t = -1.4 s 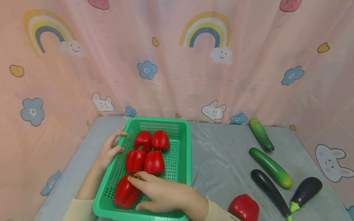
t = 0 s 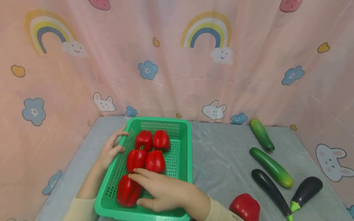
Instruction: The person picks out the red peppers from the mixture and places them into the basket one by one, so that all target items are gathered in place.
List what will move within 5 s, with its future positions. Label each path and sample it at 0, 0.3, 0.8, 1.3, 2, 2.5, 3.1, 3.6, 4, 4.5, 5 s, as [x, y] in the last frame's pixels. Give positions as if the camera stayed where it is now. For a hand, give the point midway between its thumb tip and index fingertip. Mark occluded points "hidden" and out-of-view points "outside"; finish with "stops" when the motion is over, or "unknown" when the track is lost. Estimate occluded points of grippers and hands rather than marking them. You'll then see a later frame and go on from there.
right hand: [141, 188] [142, 183] [145, 181] [149, 182] [163, 180] [174, 182] [189, 185] [205, 185] [214, 185] [228, 185] [239, 186]

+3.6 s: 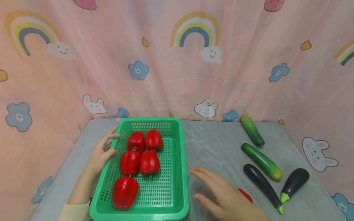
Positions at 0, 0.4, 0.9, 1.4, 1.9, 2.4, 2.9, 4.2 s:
red bell pepper: [241, 201] [241, 201] [241, 201] [241, 201] [241, 201] [237, 205] [236, 205] [233, 202]
right hand: [199, 182] [207, 181] [220, 181] [231, 182] [237, 186] [235, 192] [235, 196] [230, 192]

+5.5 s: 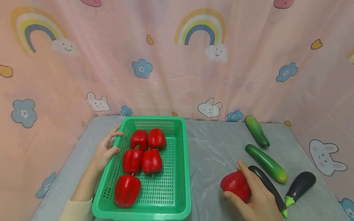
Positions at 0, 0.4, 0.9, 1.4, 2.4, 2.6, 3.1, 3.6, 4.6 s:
red bell pepper: [236, 187] [235, 180] [222, 172] [208, 169] [174, 172] [168, 175] [157, 178] [153, 182] [150, 191]
right hand: [236, 175] [233, 171] [220, 165] [206, 163] [171, 168] [165, 170] [154, 172] [149, 175] [145, 186]

